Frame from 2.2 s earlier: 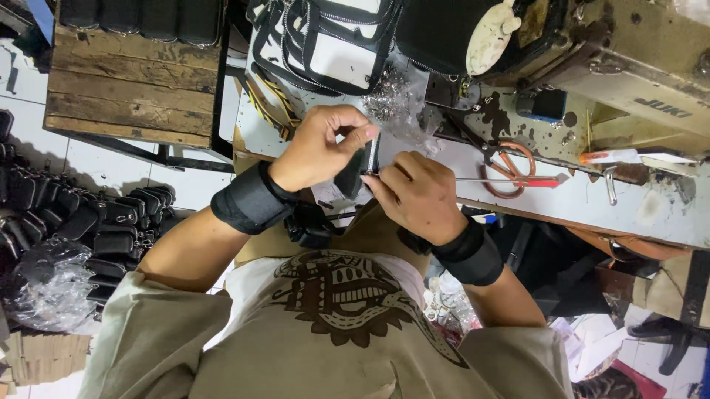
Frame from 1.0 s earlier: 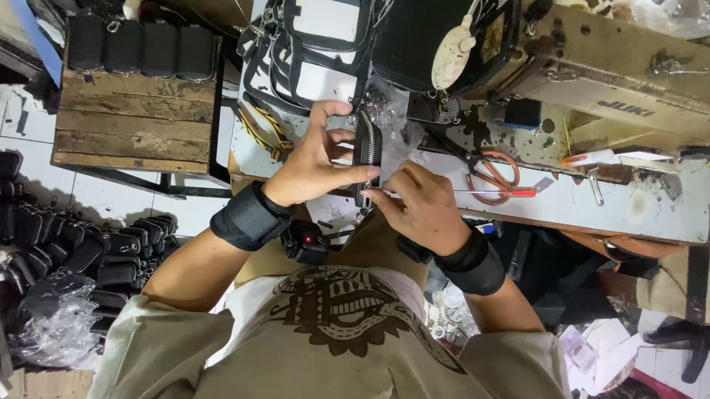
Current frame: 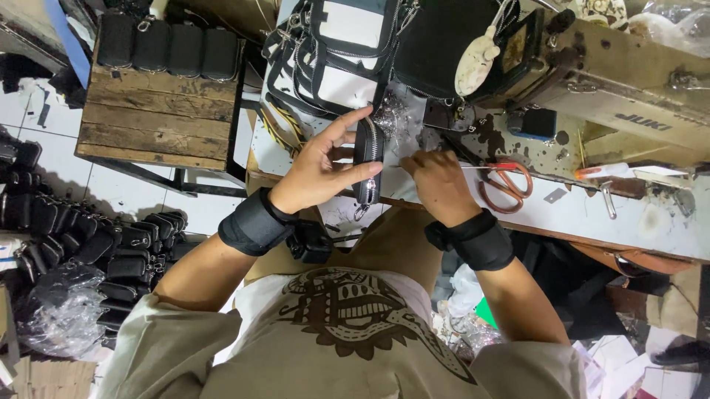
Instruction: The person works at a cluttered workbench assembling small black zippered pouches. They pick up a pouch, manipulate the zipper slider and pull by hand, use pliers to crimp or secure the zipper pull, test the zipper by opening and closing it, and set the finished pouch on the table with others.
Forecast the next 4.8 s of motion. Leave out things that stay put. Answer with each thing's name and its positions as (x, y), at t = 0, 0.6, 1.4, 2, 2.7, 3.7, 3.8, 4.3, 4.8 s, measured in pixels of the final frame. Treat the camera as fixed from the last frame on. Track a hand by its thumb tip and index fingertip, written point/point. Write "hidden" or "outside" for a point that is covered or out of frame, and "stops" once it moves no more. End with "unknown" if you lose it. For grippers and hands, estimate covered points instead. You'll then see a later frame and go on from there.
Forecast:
small black zippered pouch: (368, 161) (381, 166) (375, 169) (381, 183) (384, 190) (368, 179) stops
left hand: (379, 170)/(372, 106) (383, 184)/(372, 115) (376, 152)/(376, 144) (383, 169)/(395, 145) (373, 145)/(374, 152) (374, 159)/(374, 167) (374, 160)/(373, 168) (372, 164)/(369, 172) (371, 165)/(370, 172)
right hand: (407, 163)/(410, 175) (397, 176)/(400, 143) (371, 207)/(397, 137) (391, 172)/(389, 168) (407, 176)/(401, 159) (508, 133)/(534, 130) (509, 134)/(538, 129) (516, 120)/(539, 112) (556, 121)/(545, 139)

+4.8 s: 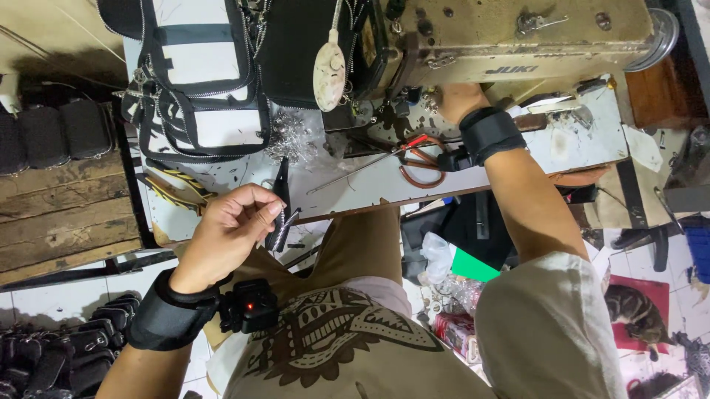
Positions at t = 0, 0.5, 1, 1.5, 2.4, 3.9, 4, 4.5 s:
small metal zipper slider: hidden hidden hidden hidden hidden (279, 174) (287, 188) (283, 208)
left hand: (278, 206)/(281, 212) (275, 206)/(280, 209) (280, 214)/(282, 202) (277, 209)/(278, 203) (276, 207)/(279, 192) (270, 198)/(276, 193) (269, 197)/(276, 194) (274, 208)/(279, 212)
right hand: (452, 83)/(449, 102) (437, 97)/(447, 101) (421, 103)/(433, 109) (450, 99)/(448, 97) (422, 154)/(418, 148) (292, 189)/(281, 177) (295, 195)/(286, 188) (299, 217)/(304, 212)

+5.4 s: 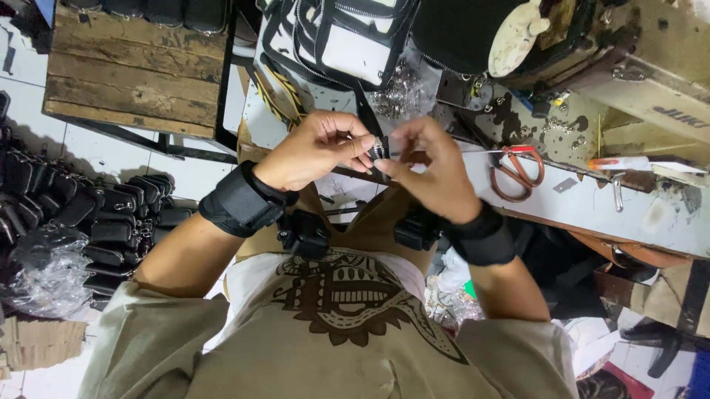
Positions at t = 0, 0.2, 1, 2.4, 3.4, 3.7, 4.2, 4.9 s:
long red-handled screwdriver: (468, 152) (468, 152) (468, 152) (468, 152) (468, 152) (468, 152) (459, 139) (485, 124)
left hand: (371, 141)/(372, 149) (370, 136)/(373, 142) (364, 124)/(369, 141) (376, 140)/(374, 153) (377, 159)/(373, 150) (381, 152)/(380, 143) stops
right hand: (380, 163)/(397, 141) (372, 155)/(393, 141) (379, 152)/(387, 139) (376, 151)/(384, 140) (402, 169)/(408, 154) (485, 168)/(477, 150) (492, 143)/(495, 141) (505, 187)/(510, 156)

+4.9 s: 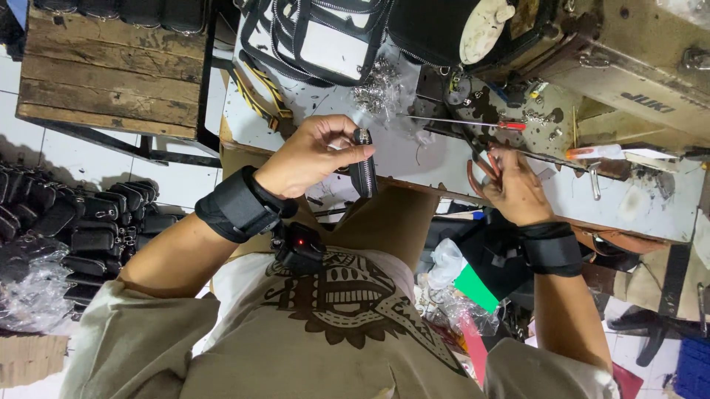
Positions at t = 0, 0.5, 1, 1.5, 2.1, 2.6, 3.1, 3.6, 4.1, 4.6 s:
large orange-handled scissors: (475, 149) (476, 210) (384, 166) (390, 165) (397, 167) (400, 171) (448, 191) (423, 186) (460, 176) (438, 176)
small metal zipper slider: (363, 135) (358, 129) (368, 127) (361, 125) (365, 125) (365, 125) (370, 144) (372, 148) (371, 142) (370, 142)
right hand: (491, 189)/(495, 158) (467, 241)/(471, 203) (364, 187)/(383, 155) (366, 185)/(383, 156) (365, 186)/(381, 159) (364, 186)/(382, 158) (425, 207)/(443, 175) (415, 209)/(421, 187) (429, 203)/(443, 172) (426, 207)/(435, 172)

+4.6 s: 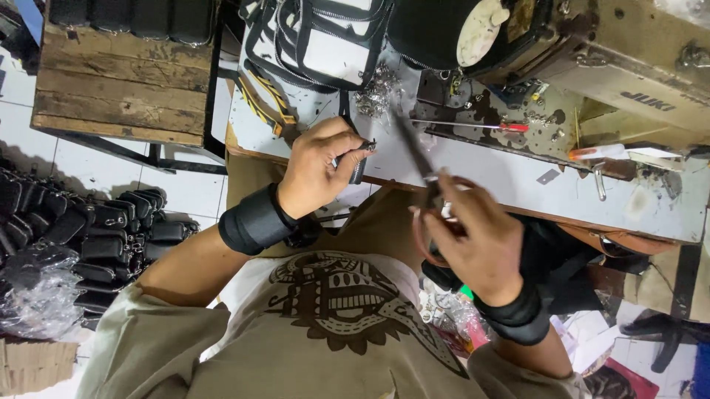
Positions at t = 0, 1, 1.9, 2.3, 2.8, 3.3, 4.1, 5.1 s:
small black zippered pouch: (355, 163) (355, 165) (351, 162) (352, 165) (349, 167) (347, 169) (346, 161) (366, 177)
large orange-handled scissors: (429, 180) (425, 179) (433, 170) (423, 185) (440, 196) (455, 176) (484, 172) (502, 165)
small metal zipper slider: (371, 145) (369, 149) (364, 145) (364, 148) (363, 152) (360, 154) (353, 140) (379, 157)
left hand: (369, 148)/(364, 152) (365, 149)/(361, 153) (359, 151)/(355, 156) (363, 151)/(359, 151) (357, 150)/(357, 152) (357, 154)/(355, 156) (358, 153)/(350, 154) (375, 167)/(371, 167)
right hand: (428, 209)/(436, 173) (422, 207)/(429, 175) (432, 196)/(437, 172) (424, 210)/(429, 180) (435, 213)/(448, 186) (459, 199)/(467, 172) (491, 190)/(485, 167) (379, 171)/(383, 153)

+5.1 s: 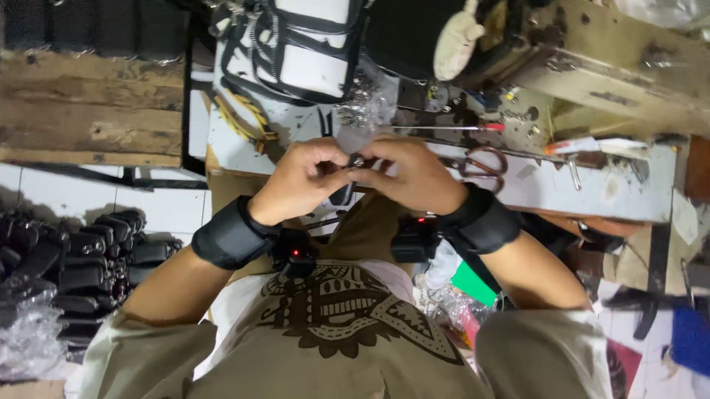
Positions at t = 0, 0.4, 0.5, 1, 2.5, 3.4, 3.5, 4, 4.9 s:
small black zippered pouch: (346, 183) (350, 183) (345, 173) (333, 158) (317, 138) (328, 145) (327, 145) (316, 137) (325, 136)
long red-handled screwdriver: (446, 127) (446, 127) (446, 127) (446, 127) (454, 131) (435, 167) (429, 173) (419, 174) (439, 167)
small metal zipper slider: (357, 162) (396, 126) (410, 128) hidden hidden hidden hidden hidden hidden
left hand: (354, 172)/(350, 172) (359, 178)/(352, 185) (352, 168)/(346, 171) (340, 150)/(331, 144) (345, 147)/(323, 107) (353, 117)/(328, 124) (353, 118)/(324, 125) (338, 100)/(315, 109) (354, 119)/(327, 105)
right hand: (358, 176)/(360, 158) (392, 139)/(390, 133) (419, 137)/(418, 127) (509, 133)/(512, 130) (426, 130)/(420, 126) (367, 178)/(365, 160) (347, 190)/(373, 168) (335, 207)/(375, 178) (378, 164)/(371, 161)

